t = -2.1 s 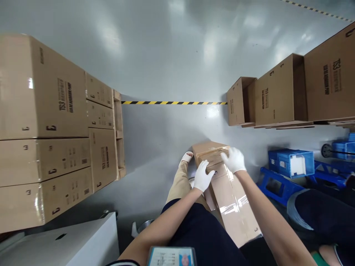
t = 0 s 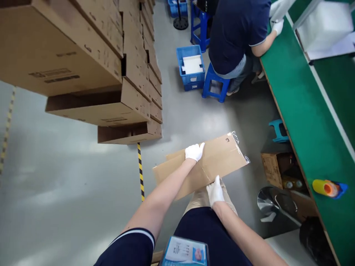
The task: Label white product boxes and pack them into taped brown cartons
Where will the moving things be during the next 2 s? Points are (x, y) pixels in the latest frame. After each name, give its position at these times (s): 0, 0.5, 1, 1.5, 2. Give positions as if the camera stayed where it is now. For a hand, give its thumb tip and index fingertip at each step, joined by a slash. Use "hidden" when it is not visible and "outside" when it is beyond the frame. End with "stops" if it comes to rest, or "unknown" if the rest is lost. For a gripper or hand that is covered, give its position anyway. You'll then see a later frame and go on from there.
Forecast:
long taped brown carton: (201, 166) (205, 174) (210, 169) (215, 172) (216, 172)
left hand: (204, 144)/(199, 149) (224, 149)/(224, 140) (237, 153)/(239, 150) (247, 166)/(250, 168) (243, 145)/(238, 146)

